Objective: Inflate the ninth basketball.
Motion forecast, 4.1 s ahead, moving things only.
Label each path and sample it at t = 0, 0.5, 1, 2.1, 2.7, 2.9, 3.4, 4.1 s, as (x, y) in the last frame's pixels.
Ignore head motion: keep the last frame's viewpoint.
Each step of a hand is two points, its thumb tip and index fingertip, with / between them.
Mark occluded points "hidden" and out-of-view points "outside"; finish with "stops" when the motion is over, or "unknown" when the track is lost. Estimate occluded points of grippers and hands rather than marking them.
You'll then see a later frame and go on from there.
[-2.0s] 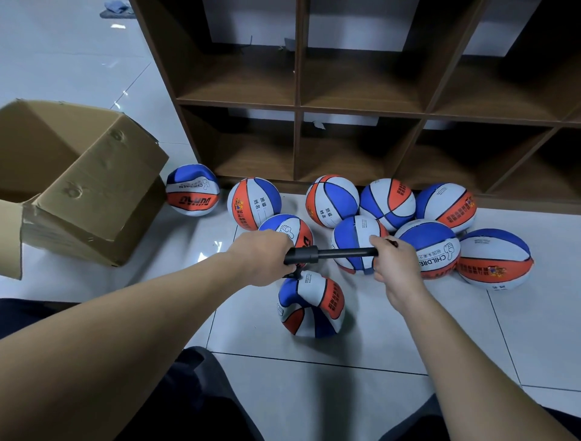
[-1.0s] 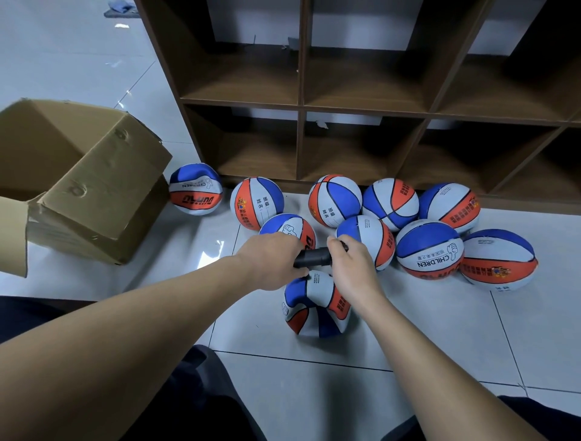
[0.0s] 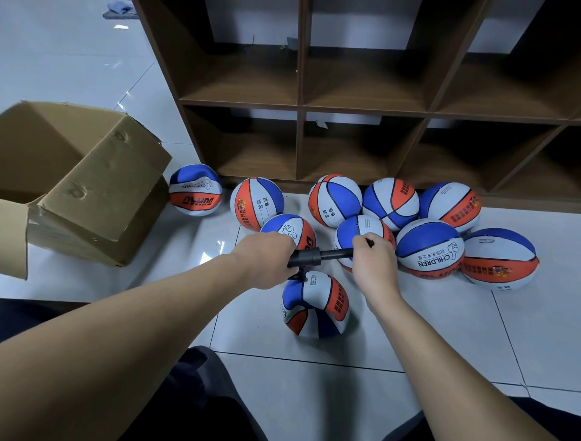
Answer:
left hand: (294, 263)/(283, 262) (303, 267)/(291, 264) (305, 271)/(294, 267) (299, 267)/(289, 263) (307, 272)/(296, 268) (309, 272)/(296, 268) (294, 265)/(282, 263) (299, 266)/(286, 267)
right hand: (360, 244)/(365, 255) (336, 248)/(336, 263) (339, 250)/(342, 265) (358, 247)/(356, 265) (338, 248)/(338, 267) (341, 245)/(345, 265) (384, 243)/(389, 258) (354, 249)/(358, 266)

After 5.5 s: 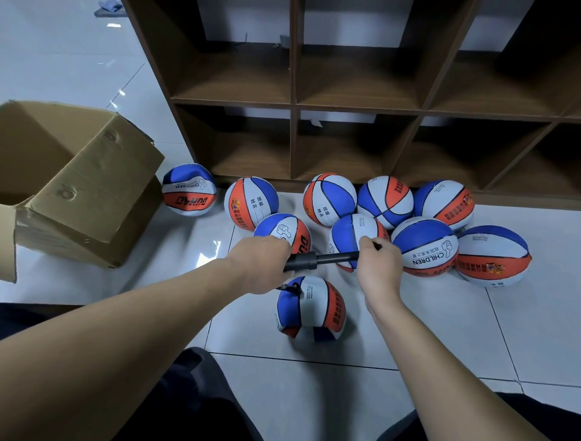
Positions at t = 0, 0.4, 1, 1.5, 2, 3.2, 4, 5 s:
left hand: (292, 266)/(276, 265) (293, 264)/(280, 266) (302, 267)/(289, 266) (298, 263)/(284, 264) (294, 258)/(283, 261) (292, 264)/(278, 261) (301, 266)/(287, 262) (289, 257)/(276, 256)
right hand: (364, 246)/(370, 259) (344, 241)/(347, 259) (331, 238)/(336, 259) (386, 225)/(390, 246) (359, 235)/(361, 252) (375, 255)/(385, 264) (330, 240)/(331, 261) (375, 241)/(382, 255)

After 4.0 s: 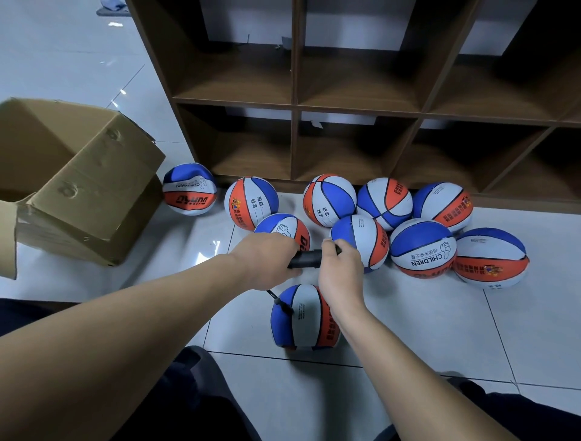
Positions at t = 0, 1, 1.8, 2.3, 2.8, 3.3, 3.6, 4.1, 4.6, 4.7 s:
red, white and blue basketball: (306, 317) (306, 317) (306, 317) (298, 334) (291, 326) (286, 323) (286, 326) (283, 322) (279, 317) (279, 318)
left hand: (300, 266)/(286, 262) (289, 256)/(276, 255) (298, 260)/(288, 259) (302, 265)/(292, 262) (294, 260)/(280, 258) (294, 255)/(286, 255) (298, 257)/(289, 257) (287, 255)/(275, 253) (287, 250)/(277, 251) (289, 251)/(279, 250)
right hand: (329, 240)/(331, 261) (374, 242)/(381, 256) (333, 235)/(330, 256) (335, 237)/(341, 256) (372, 241)/(378, 255) (343, 233)/(341, 251) (332, 231)/(328, 248) (358, 235)/(366, 252) (366, 233)/(366, 247) (358, 234)/(360, 249)

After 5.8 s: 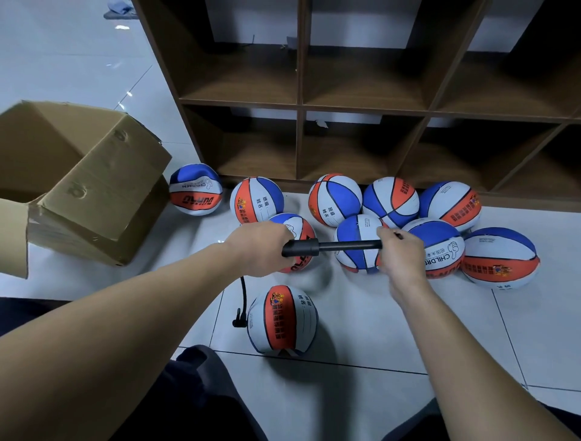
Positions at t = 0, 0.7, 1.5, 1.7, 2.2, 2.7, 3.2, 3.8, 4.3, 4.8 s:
black hand air pump: (312, 247) (310, 259) (312, 257) (315, 257) (311, 258) (308, 259) (309, 256) (309, 258) (310, 258) (317, 250)
left hand: (291, 254)/(278, 252) (297, 259)/(286, 261) (299, 262)/(287, 260) (297, 264)/(283, 261) (300, 262)/(286, 261) (302, 262)/(289, 261) (292, 262)/(278, 260) (295, 261)/(282, 263) (308, 262)/(290, 263) (306, 258)/(293, 256)
right hand: (379, 233)/(379, 247) (348, 247)/(353, 262) (352, 245)/(363, 256) (383, 245)/(393, 253) (359, 243)/(363, 258) (333, 238)/(333, 259) (363, 245)/(374, 252) (357, 247)/(361, 259) (335, 242)/(336, 260) (350, 231)/(357, 248)

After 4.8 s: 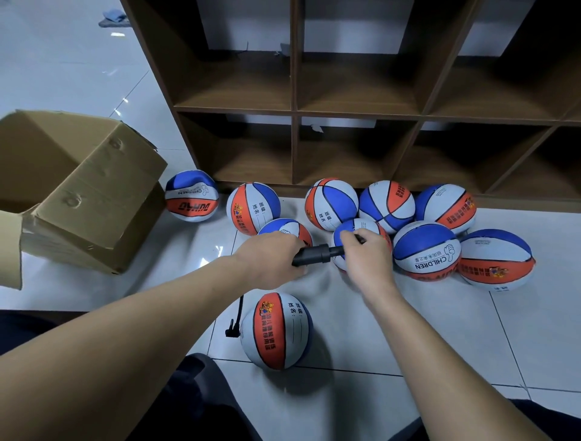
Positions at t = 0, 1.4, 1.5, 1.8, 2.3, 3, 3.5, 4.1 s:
left hand: (303, 264)/(290, 263) (301, 263)/(284, 264) (303, 264)/(286, 264) (291, 263)/(277, 260) (285, 261)/(273, 264) (305, 266)/(285, 265) (288, 261)/(275, 259) (295, 260)/(280, 261)
right hand: (346, 236)/(353, 253) (332, 236)/(331, 259) (331, 237)/(333, 258) (362, 236)/(362, 251) (366, 242)/(366, 256) (332, 243)/(331, 261) (378, 235)/(376, 248) (356, 237)/(354, 253)

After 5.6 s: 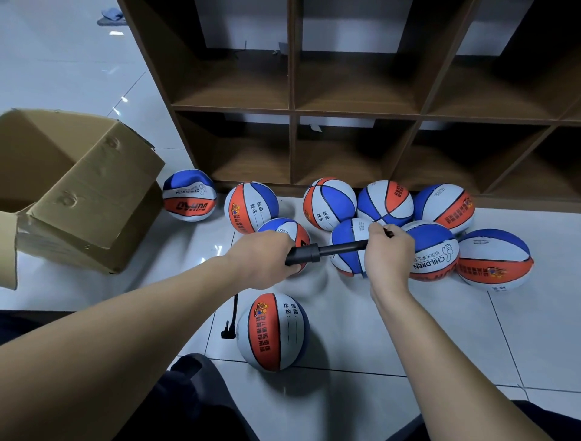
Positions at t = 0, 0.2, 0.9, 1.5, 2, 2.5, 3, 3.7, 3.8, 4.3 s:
black hand air pump: (311, 253) (309, 252) (306, 256) (309, 259) (304, 258) (301, 260) (306, 258) (306, 258) stops
right hand: (376, 229)/(379, 245) (362, 230)/(362, 245) (330, 238)/(331, 254) (378, 235)/(375, 245) (348, 239)/(349, 254) (327, 235)/(325, 258) (329, 234)/(338, 257) (365, 241)/(365, 255) (356, 241)/(354, 258) (328, 239)/(326, 261)

